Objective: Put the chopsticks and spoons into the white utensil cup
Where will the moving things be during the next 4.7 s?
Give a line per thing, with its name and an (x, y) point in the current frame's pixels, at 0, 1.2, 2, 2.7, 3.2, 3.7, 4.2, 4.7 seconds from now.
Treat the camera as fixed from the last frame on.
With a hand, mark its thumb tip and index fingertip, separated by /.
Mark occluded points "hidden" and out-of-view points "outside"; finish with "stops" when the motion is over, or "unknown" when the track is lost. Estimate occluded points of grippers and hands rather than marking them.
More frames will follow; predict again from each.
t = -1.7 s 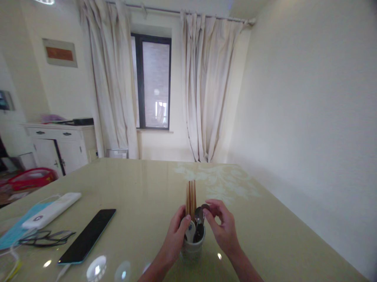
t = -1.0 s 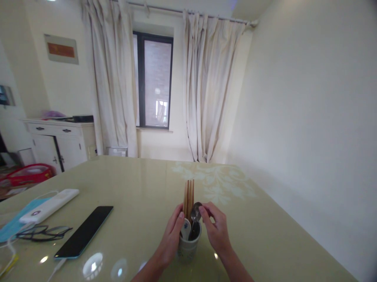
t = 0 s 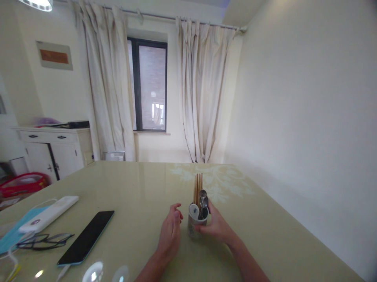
white utensil cup: (198, 222) (236, 197) (236, 197) (236, 197) (236, 197) (234, 200) (197, 213) (181, 232)
white ceramic spoon: (194, 211) (233, 189) (233, 189) (233, 189) (233, 189) (231, 191) (195, 204) (177, 223)
metal spoon: (203, 200) (237, 179) (237, 179) (237, 179) (237, 179) (236, 180) (199, 190) (183, 207)
bunch of wooden chopsticks: (198, 190) (231, 174) (231, 174) (231, 174) (231, 174) (230, 174) (191, 184) (175, 196)
left hand: (177, 209)/(181, 206) (192, 229)/(189, 235) (204, 257)/(202, 223) (202, 236)/(202, 236) (185, 219)/(184, 224) (184, 219)/(179, 232) (183, 207)/(183, 205) (180, 190)/(183, 191)
right hand: (195, 227)/(197, 199) (219, 196)/(219, 189) (185, 241)/(182, 212) (194, 227)/(190, 212) (226, 195)/(231, 193) (228, 195)/(239, 190) (192, 216)/(196, 201) (170, 249)/(177, 216)

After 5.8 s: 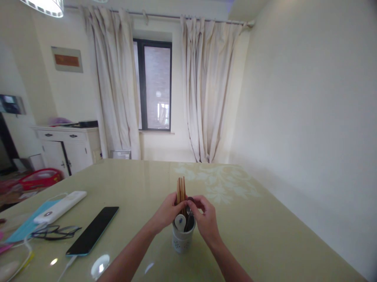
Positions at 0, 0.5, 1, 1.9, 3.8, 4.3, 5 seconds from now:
white utensil cup: (183, 237) (183, 237) (181, 235) (182, 234) (168, 214) stops
metal spoon: (189, 211) (188, 209) (188, 206) (188, 206) hidden (130, 213) (130, 213)
metal spoon: hidden (192, 205) (194, 202) (194, 202) (194, 202) (178, 190) (136, 202)
bunch of wooden chopsticks: (181, 197) (181, 197) (178, 189) (144, 205) (146, 213) stops
left hand: (191, 201)/(190, 202) (190, 200)/(187, 208) (184, 186)/(184, 191) (156, 192)/(154, 195) unknown
right hand: (189, 199)/(188, 201) (187, 212)/(188, 202) (188, 213)/(185, 208) (178, 231)/(183, 206) (159, 221)/(167, 206) stops

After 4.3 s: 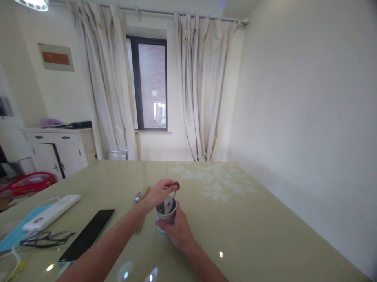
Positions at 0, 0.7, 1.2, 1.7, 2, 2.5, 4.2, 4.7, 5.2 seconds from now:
white utensil cup: (166, 215) (166, 215) (166, 214) (165, 215) (165, 213) (156, 204) (156, 200) (156, 200) (182, 212)
white ceramic spoon: (168, 204) (168, 204) (167, 204) (167, 204) (152, 182) (134, 205) stops
metal spoon: (176, 190) (132, 204) (133, 204) (133, 204) (133, 204) hidden hidden hidden hidden
left hand: (178, 184)/(176, 188) (143, 194)/(133, 199) (167, 195)/(168, 195) (167, 198)/(168, 199) (151, 176)/(149, 176) (138, 196)/(137, 197) (191, 211)/(194, 237) (173, 195)/(168, 185) (190, 210)/(176, 192)
right hand: (157, 223)/(165, 205) (156, 224)/(164, 204) (158, 223)/(166, 203) (158, 223)/(166, 205) (159, 221)/(168, 204) (151, 213)/(162, 193) (167, 245)/(169, 231) (198, 198)/(190, 196) (192, 209)/(190, 193)

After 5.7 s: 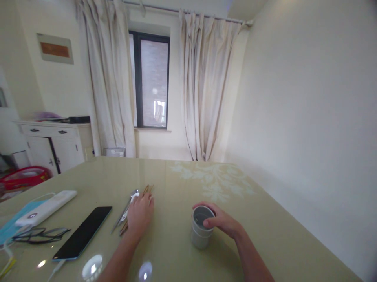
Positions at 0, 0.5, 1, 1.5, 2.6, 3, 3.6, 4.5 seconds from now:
white utensil cup: (202, 229) (193, 230) stops
wooden chopstick: hidden (150, 197) (200, 201) (204, 200) (196, 205) stops
wooden chopstick: hidden hidden hidden hidden (154, 205) (191, 196) (219, 199) (199, 204)
left hand: (152, 197)/(152, 198) (144, 199)/(145, 203) (188, 212)/(193, 205) (190, 209)/(194, 210) (154, 206)/(153, 210) (179, 208)/(182, 203) (190, 211)/(193, 202) (193, 214)/(194, 203)
right hand: (202, 226)/(194, 209) (193, 218)/(188, 216) (198, 202)/(192, 203) (205, 194)/(203, 198) (205, 193)/(196, 202) (209, 201)/(203, 200) (227, 188)/(219, 187) (195, 198)/(195, 208)

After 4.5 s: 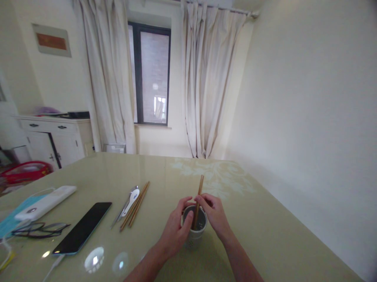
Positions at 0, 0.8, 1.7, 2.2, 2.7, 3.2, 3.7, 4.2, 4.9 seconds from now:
wooden chopstick: hidden hidden (218, 198) (213, 196) (201, 200) (198, 200) hidden hidden hidden
wooden chopstick: hidden hidden hidden hidden hidden hidden hidden (152, 203) (214, 198)
left hand: (193, 211)/(194, 200) (142, 200)/(142, 202) (189, 214)/(194, 200) (188, 210)/(191, 198) (192, 213)/(196, 201) (193, 215)/(197, 202) (142, 199)/(143, 200) (147, 203)/(148, 206) (184, 206)/(189, 201)
right hand: (195, 196)/(195, 205) (201, 192)/(196, 201) (226, 193)/(218, 197) (214, 189)/(208, 191) (199, 196)/(197, 207) (196, 198)/(195, 210) (199, 196)/(194, 204) (212, 190)/(202, 192) (220, 195)/(212, 198)

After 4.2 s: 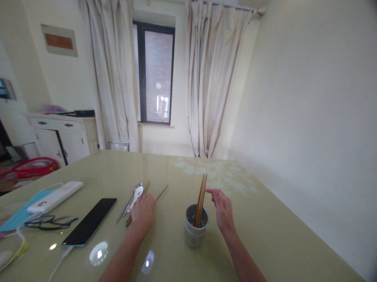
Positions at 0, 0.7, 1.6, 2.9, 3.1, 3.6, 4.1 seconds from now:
bunch of wooden chopsticks: (137, 204) (137, 204) (137, 204) (201, 198) (201, 198) (199, 199) (200, 194)
wooden chopstick: (155, 201) (217, 197) (205, 198) hidden hidden hidden hidden
left hand: (151, 200)/(151, 203) (187, 204)/(192, 199) (144, 198)/(143, 201) (196, 199)/(197, 200) (196, 198)/(198, 198) (189, 192)/(190, 190) (140, 196)/(143, 197)
right hand: (215, 189)/(205, 191) (223, 193)/(215, 197) (204, 194)/(203, 202) (200, 196)/(199, 206) (199, 197)/(199, 207) (199, 196)/(200, 207) (208, 191)/(203, 201)

